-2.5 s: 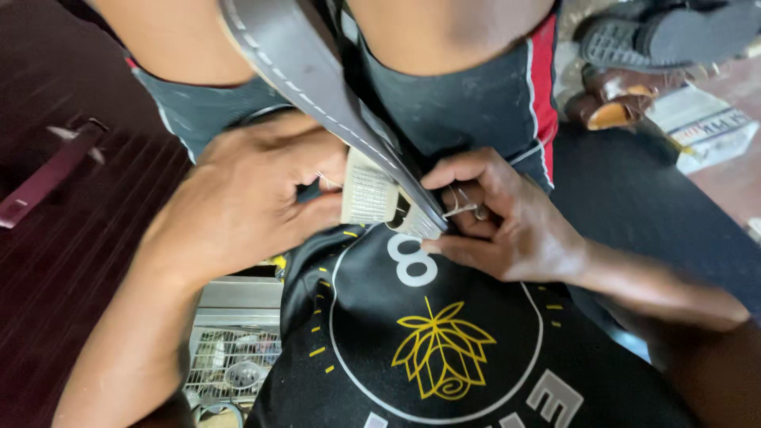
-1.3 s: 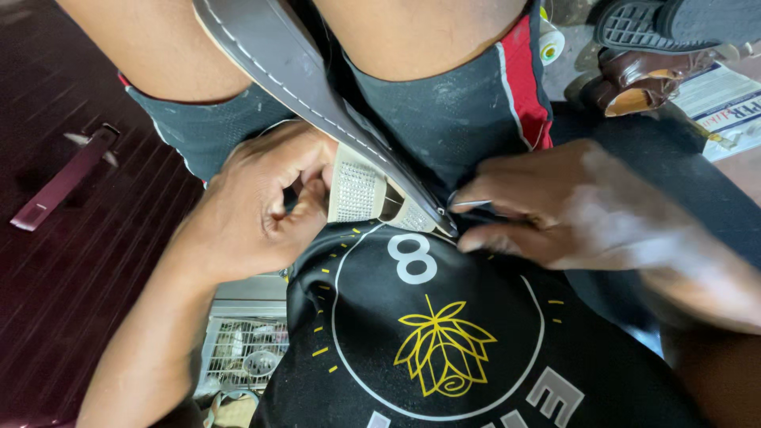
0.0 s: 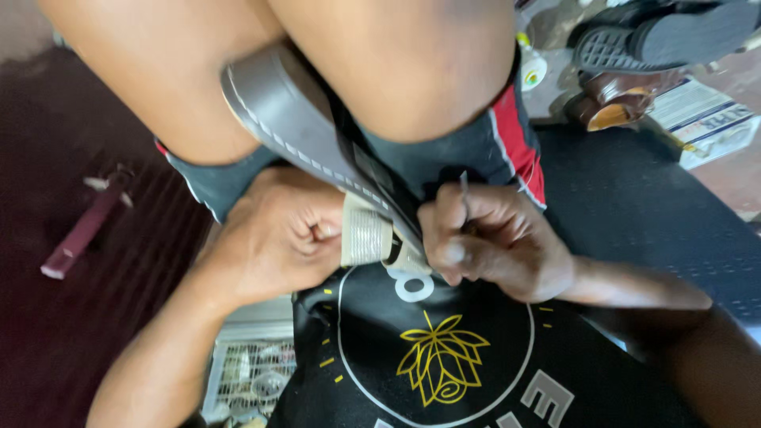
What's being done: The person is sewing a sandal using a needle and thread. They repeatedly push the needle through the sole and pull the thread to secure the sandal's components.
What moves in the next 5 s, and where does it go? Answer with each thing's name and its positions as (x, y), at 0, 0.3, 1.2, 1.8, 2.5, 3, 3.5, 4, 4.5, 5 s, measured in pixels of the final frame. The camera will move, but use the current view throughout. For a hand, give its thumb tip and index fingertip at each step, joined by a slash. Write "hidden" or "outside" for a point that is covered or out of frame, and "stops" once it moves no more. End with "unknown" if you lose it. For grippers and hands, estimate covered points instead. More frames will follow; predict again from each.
gray-soled sandal with beige rhinestone straps: (342, 169) (353, 175) (331, 176) (333, 187) (360, 182) (379, 173) (384, 164) (377, 153) (379, 158) (399, 147)
sewing awl needle: (465, 200) (460, 188) hidden hidden (420, 265) (438, 249) (453, 238) hidden hidden hidden
white sewing thread: hidden hidden (482, 243) (431, 251) (442, 235) (455, 226) (466, 217) (462, 219) (446, 208) (246, 185)
left hand: (365, 240)/(372, 229) (357, 256)/(310, 243) (379, 286)/(368, 266) (377, 292)/(363, 266) (396, 283)/(391, 249) (418, 272)/(404, 235) (430, 257)/(411, 223) (428, 258)/(404, 224) (431, 251)/(409, 213) (121, 189)/(120, 186)
right hand: (452, 248)/(465, 257) (426, 225)/(456, 241) (611, 182)/(550, 164) (461, 284)/(428, 270) (469, 277)/(434, 254) (490, 266)/(456, 243) (504, 262)/(463, 230) (498, 260)/(466, 230) (473, 228)/(480, 233) (486, 233)/(480, 229)

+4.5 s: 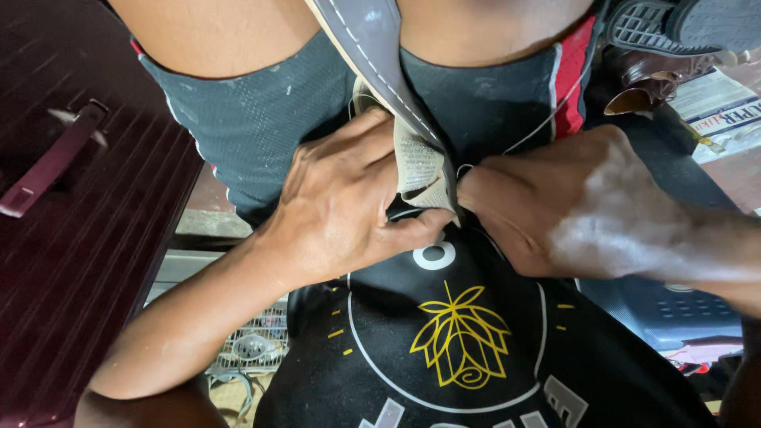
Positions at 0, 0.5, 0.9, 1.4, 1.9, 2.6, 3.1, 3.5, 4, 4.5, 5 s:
gray-soled sandal with beige rhinestone straps: (396, 101) (418, 94) (421, 100) (416, 96) (408, 108) (402, 112) (411, 108) (411, 97) (406, 43) (394, 52) (404, 61)
sewing awl needle: hidden hidden hidden hidden hidden hidden hidden hidden hidden (542, 178) (531, 189)
white sewing thread: (466, 166) (238, 120) (349, 175) (363, 175) (499, 172) (496, 174) (492, 172) (512, 175) (300, 118) (505, 174) (543, 184)
left hand: (443, 214)/(424, 168) (85, 105)/(85, 103) (344, 188)/(323, 162) (365, 131)/(378, 139) (437, 204)/(446, 194) (438, 205)/(446, 195) (433, 204)/(448, 187) (446, 200)/(453, 182) (542, 220)/(513, 150) (511, 237)/(504, 163) (534, 204)/(547, 171)
right hand: (489, 194)/(497, 199) (502, 200)/(498, 194) (510, 198)/(500, 191) (517, 207)/(500, 193) (506, 219)/(507, 207) (502, 225)/(503, 209) (537, 223)/(510, 187) (511, 210)/(561, 191) (527, 191)/(583, 182) (558, 188)/(615, 184) (545, 207)/(611, 186)

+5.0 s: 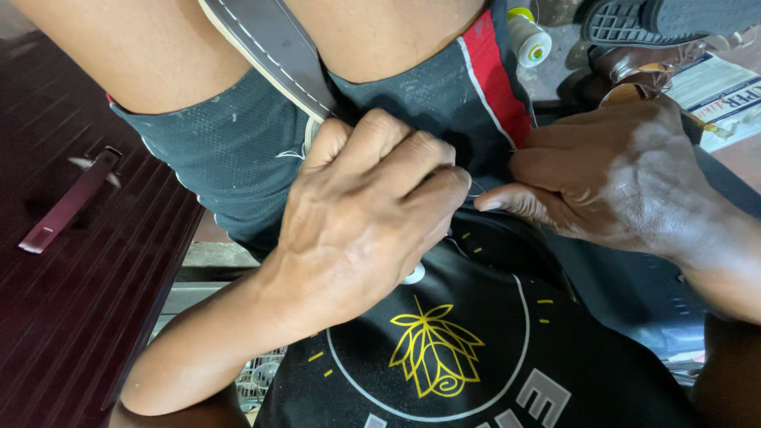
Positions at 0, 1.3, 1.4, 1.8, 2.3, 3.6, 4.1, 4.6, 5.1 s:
gray-soled sandal with beige rhinestone straps: (307, 93) (328, 127) (328, 126) (326, 130) (328, 132) (292, 94) (364, 130) (380, 119) (357, 119)
sewing awl needle: (476, 196) (544, 194) (552, 193) (501, 189) (451, 184) hidden (480, 191) (496, 181) (473, 191)
white sewing thread: (473, 190) (493, 226) (470, 223) (460, 227) (429, 210) (458, 205) (469, 183) (294, 189) (330, 172)
left hand: (453, 209)/(457, 176) (443, 235)/(482, 149) (445, 240)/(469, 133) (447, 246)/(447, 134) (439, 246)/(429, 125) (410, 211)/(407, 145) (317, 177)/(291, 165) (193, 152)/(222, 157) (284, 179)/(193, 198)
right hand: (490, 212)/(552, 186) (575, 260)/(569, 238) (520, 237)/(518, 204) (460, 245)/(446, 205) (458, 186)/(472, 178) (483, 200)/(460, 166) (429, 231)/(434, 158) (445, 223)/(455, 149) (419, 232)/(422, 162)

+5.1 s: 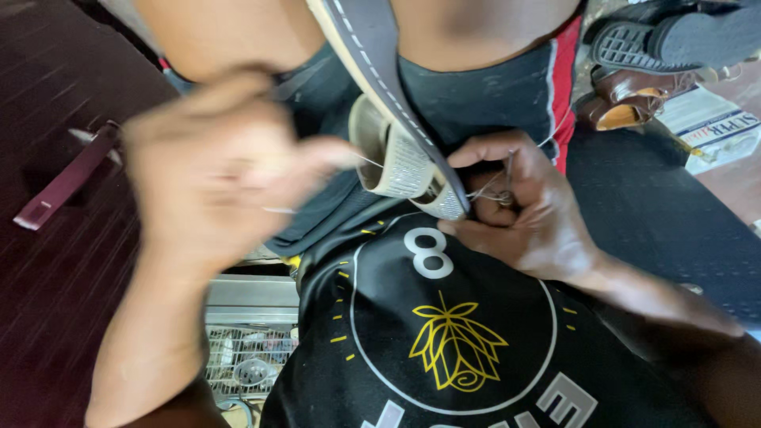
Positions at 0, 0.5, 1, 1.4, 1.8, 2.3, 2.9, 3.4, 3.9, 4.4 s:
gray-soled sandal with beige rhinestone straps: (398, 113) (388, 112) (392, 110) (379, 116) (393, 110) (382, 130) (405, 112) (391, 109) (342, 131) (334, 141)
sewing awl needle: (507, 190) (490, 189) (506, 210) (473, 195) (517, 182) (591, 162) (558, 126) (485, 195) hidden hidden
white sewing thread: (371, 162) (271, 147) (354, 168) (367, 131) (505, 190) (490, 212) (398, 179) (284, 148) (513, 156) (503, 146)
left hand: (337, 164)/(246, 176) (137, 73)/(100, 54) (387, 177)/(324, 164) (365, 126)/(309, 173) (368, 174)/(367, 168) (387, 186)/(364, 171) (400, 179)/(347, 173) (426, 197)/(426, 181) (378, 231)/(373, 213) (373, 242)/(364, 220)
right hand: (448, 228)/(460, 159) (446, 233)/(456, 168) (503, 265)/(495, 150) (455, 242)/(474, 177) (527, 202)/(539, 195) (560, 204)/(548, 222) (491, 178)/(503, 202) (593, 158)/(514, 179) (512, 234)/(494, 210) (468, 257)/(435, 238)

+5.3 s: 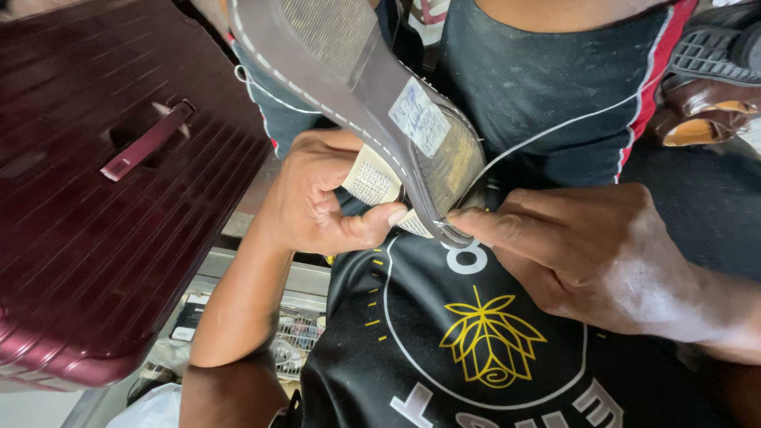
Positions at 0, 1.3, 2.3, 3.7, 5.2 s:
gray-soled sandal with beige rhinestone straps: (380, 107) (428, 90) (433, 85) (473, 70) (479, 65)
sewing awl needle: (442, 221) (470, 183) hidden hidden hidden
white sewing thread: (547, 133) (547, 133) (547, 133) (314, 65) (581, 100)
left hand: (398, 211)/(393, 188) (432, 190)/(439, 158) (471, 198)/(451, 145) (388, 138)/(376, 81) (491, 149)/(503, 152)
right hand: (499, 243)/(462, 213) (526, 197)/(483, 168) (537, 204)/(510, 170) (564, 157)/(542, 143) (594, 181)/(566, 152)

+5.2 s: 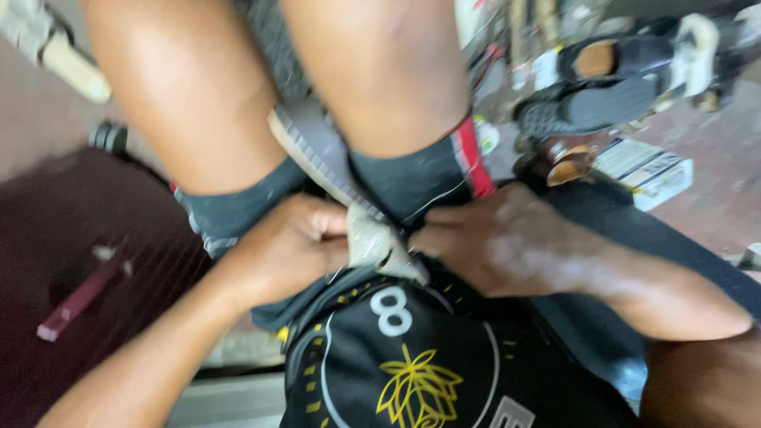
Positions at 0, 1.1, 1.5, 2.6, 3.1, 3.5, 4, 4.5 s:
gray-soled sandal with beige rhinestone straps: (351, 200) (337, 195) (336, 197) (305, 171) (313, 181) (310, 196) stops
white sewing thread: (434, 200) (423, 198) (418, 200) (424, 235) (421, 196) (375, 259) (386, 270) (430, 222)
left hand: (373, 252)/(384, 250) (348, 256)/(372, 246) (362, 253)/(372, 250) (420, 271)/(400, 212) (402, 240)/(397, 232) (369, 257)/(383, 212) (400, 294)/(398, 200) (404, 287)/(389, 180)
right hand: (449, 256)/(423, 242) (429, 256)/(418, 243) (419, 247)/(449, 236) (443, 246)/(492, 223) (436, 310)/(421, 248) (421, 283)/(420, 278) (408, 273)/(402, 257) (543, 148)/(540, 119)

